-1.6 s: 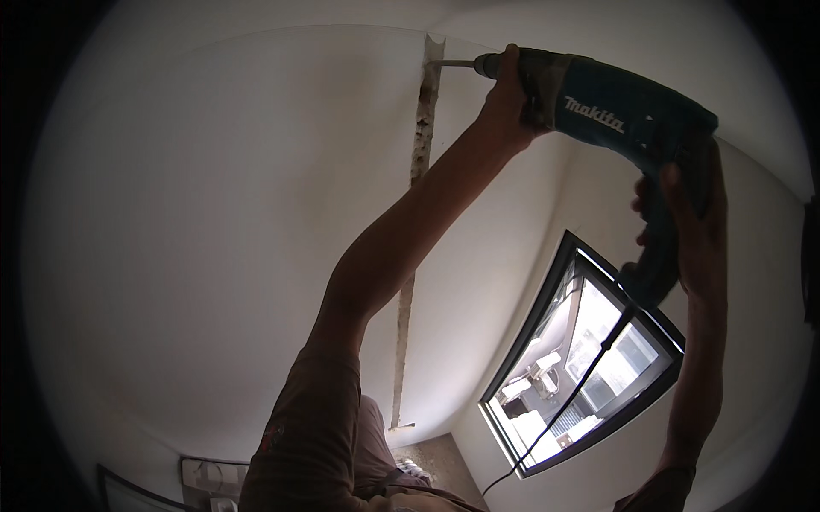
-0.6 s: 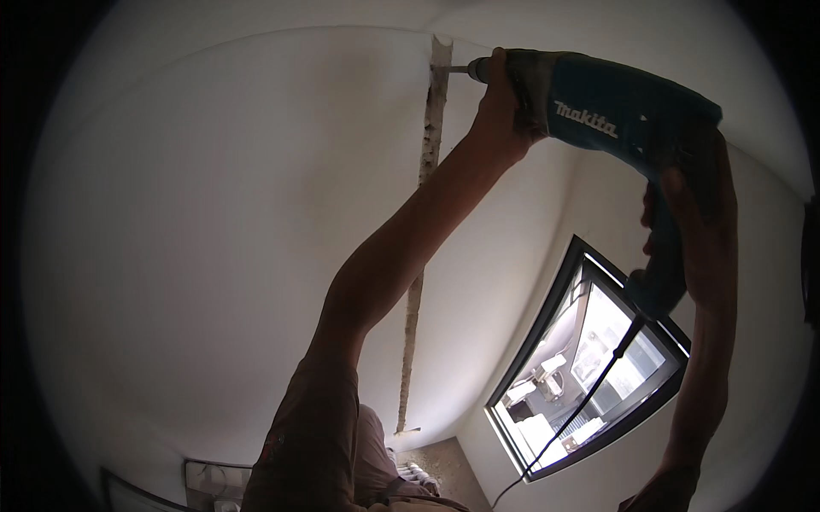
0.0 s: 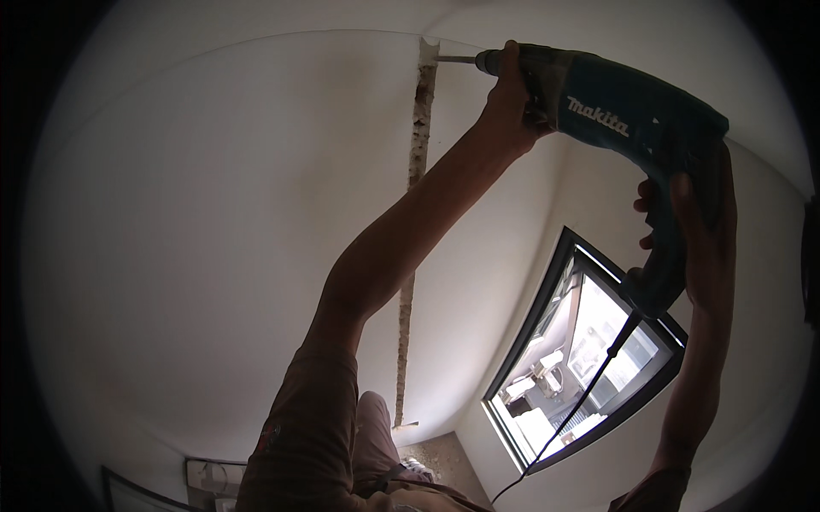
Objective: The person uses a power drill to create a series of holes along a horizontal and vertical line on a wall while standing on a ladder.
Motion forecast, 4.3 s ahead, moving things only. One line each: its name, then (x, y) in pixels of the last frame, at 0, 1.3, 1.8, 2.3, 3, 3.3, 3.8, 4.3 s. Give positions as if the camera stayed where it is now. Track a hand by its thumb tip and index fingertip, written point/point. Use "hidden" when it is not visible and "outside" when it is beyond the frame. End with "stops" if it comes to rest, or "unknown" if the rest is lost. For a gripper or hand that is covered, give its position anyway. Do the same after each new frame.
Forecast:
teal Makita corded hammer drill: (618, 110) (599, 68) (593, 72) (621, 94) (576, 64) (606, 103) (582, 89) (590, 87)
left hand: (505, 49)/(549, 61) (488, 22)/(553, 37) (490, 26)/(543, 35) (504, 39)/(558, 52) (467, 28)/(534, 29) (492, 51)/(544, 61) (480, 43)/(534, 50) (486, 36)/(542, 45)
right hand: (677, 172)/(675, 134) (671, 123)/(670, 114) (658, 110)/(656, 88) (694, 150)/(685, 112) (636, 111)/(643, 89) (665, 158)/(669, 117) (625, 141)/(642, 105) (643, 138)/(652, 105)

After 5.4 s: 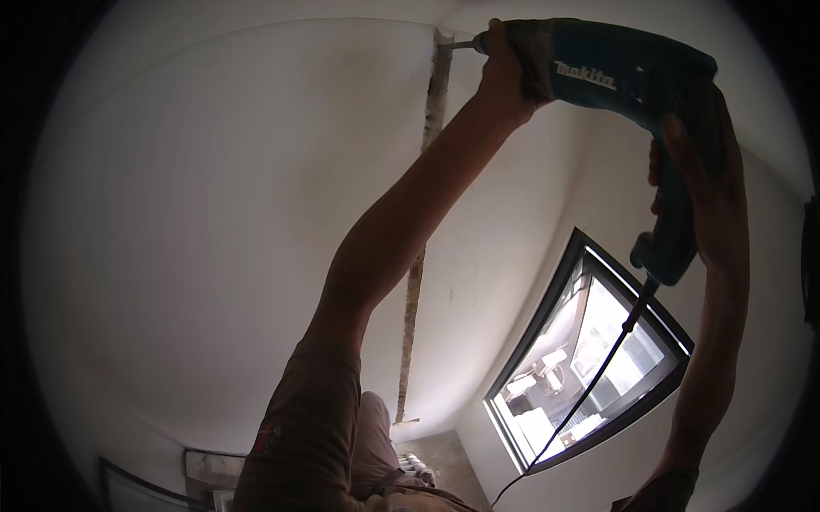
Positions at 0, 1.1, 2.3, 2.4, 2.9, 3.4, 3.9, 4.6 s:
teal Makita corded hammer drill: (609, 69) (634, 87) (638, 108) (639, 112) (627, 90) (597, 113) (593, 312) (456, 468)
left hand: (492, 17)/(551, 28) (512, 23)/(557, 40) (532, 39)/(571, 55) (532, 36)/(568, 56) (515, 20)/(569, 35) (497, 41)/(549, 57) (566, 235)/(569, 223) (458, 472)/(469, 442)
right hand: (664, 128)/(667, 99) (702, 153)/(695, 110) (699, 163)/(693, 135) (704, 174)/(697, 141) (691, 147)/(694, 112) (648, 174)/(662, 130) (594, 395)/(636, 352) (497, 482)/(487, 466)

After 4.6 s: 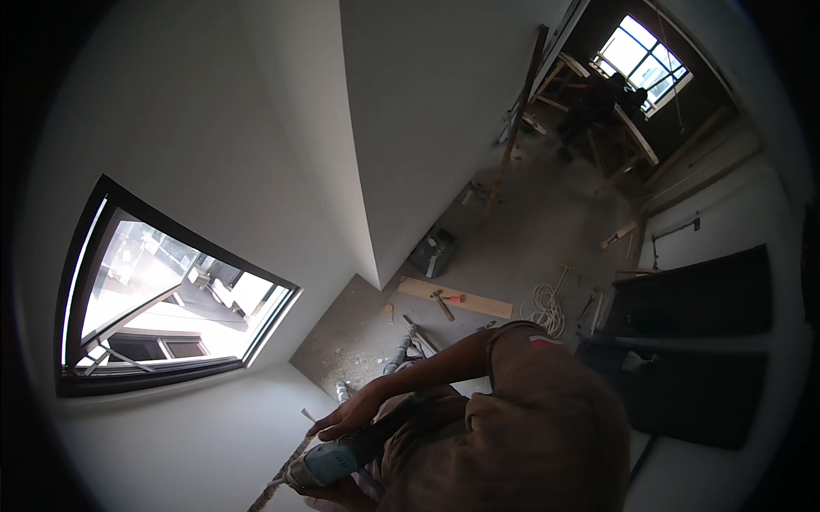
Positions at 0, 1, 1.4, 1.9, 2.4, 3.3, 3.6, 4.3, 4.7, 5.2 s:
teal Makita corded hammer drill: (333, 461) (378, 472) (417, 475) (413, 471) (416, 468) (392, 466) (391, 470) (388, 477) (404, 482) (406, 484)
left hand: (334, 441)/(298, 446) (368, 492)/(367, 480) outside/(421, 503) (424, 511)/(421, 501) (422, 507)/(420, 495) (393, 491)/(396, 489) outside (385, 499)/(384, 500) (456, 488)/(462, 479) (446, 491)/(452, 479)
right hand: (324, 439)/(311, 434) (374, 475)/(356, 478) (417, 503)/(414, 510) (371, 490)/(364, 490) (374, 488)/(380, 485) outside outside outside (396, 490)/(388, 497) (392, 489)/(384, 497)

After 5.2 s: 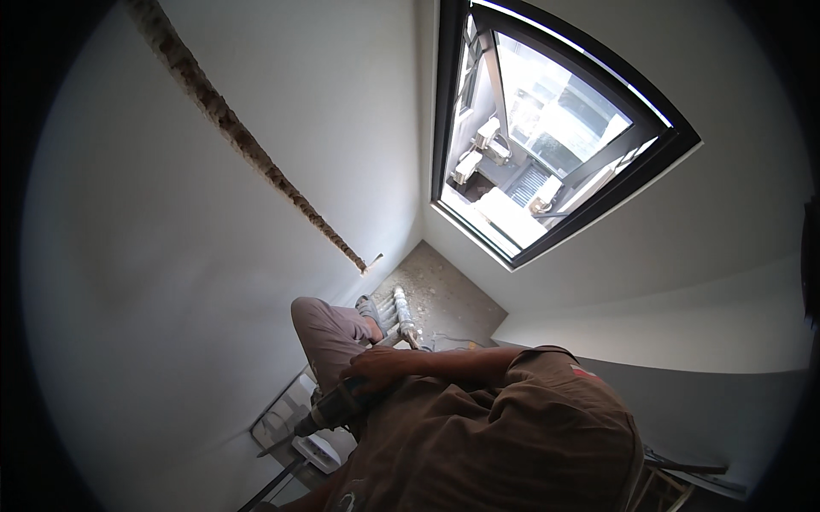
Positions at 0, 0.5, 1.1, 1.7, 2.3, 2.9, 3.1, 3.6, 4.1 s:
teal Makita corded hammer drill: (354, 397) (352, 398) (366, 377) (361, 377) (365, 373) (362, 376) (361, 377) (362, 371) (351, 391)
left hand: (337, 430)/(348, 434) (332, 427)/(347, 431) (324, 421)/(343, 423) (322, 402)/(323, 390) (314, 394)/(324, 387) (312, 392)/(317, 394) (312, 387)/(315, 389) (312, 384)/(310, 385) (307, 400)/(305, 382)
right hand: (361, 393)/(344, 377) (355, 394)/(340, 375) (425, 371)/(398, 343) (404, 377)/(380, 355) (411, 368)/(395, 353) (416, 367)/(399, 354) (412, 366)/(395, 351) (411, 363)/(392, 346) (407, 403)/(373, 363)

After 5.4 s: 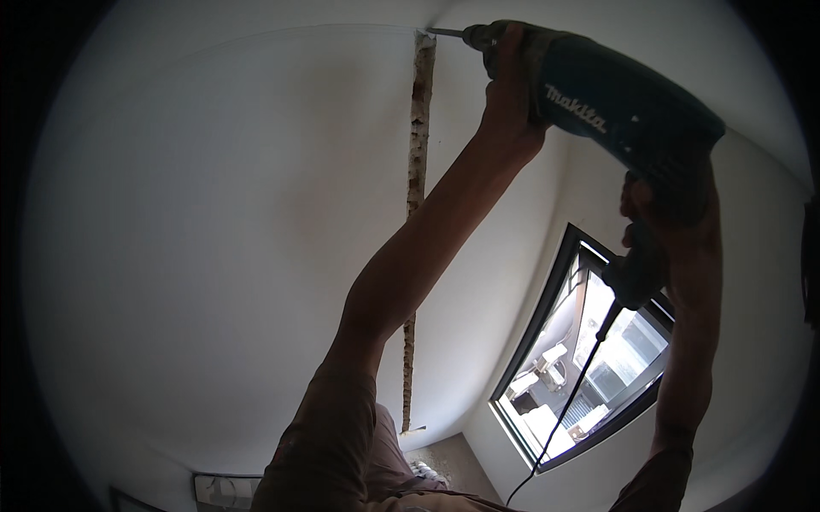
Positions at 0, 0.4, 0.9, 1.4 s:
teal Makita corded hammer drill: (609, 102) (598, 76) (602, 124) (602, 86)
left hand: (506, 27)/(549, 40) (493, 14)/(536, 30) (509, 46)/(550, 63) (499, 28)/(545, 39)
right hand: (632, 186)/(653, 143) (629, 164)/(647, 121) (618, 224)/(651, 161) (626, 169)/(643, 127)

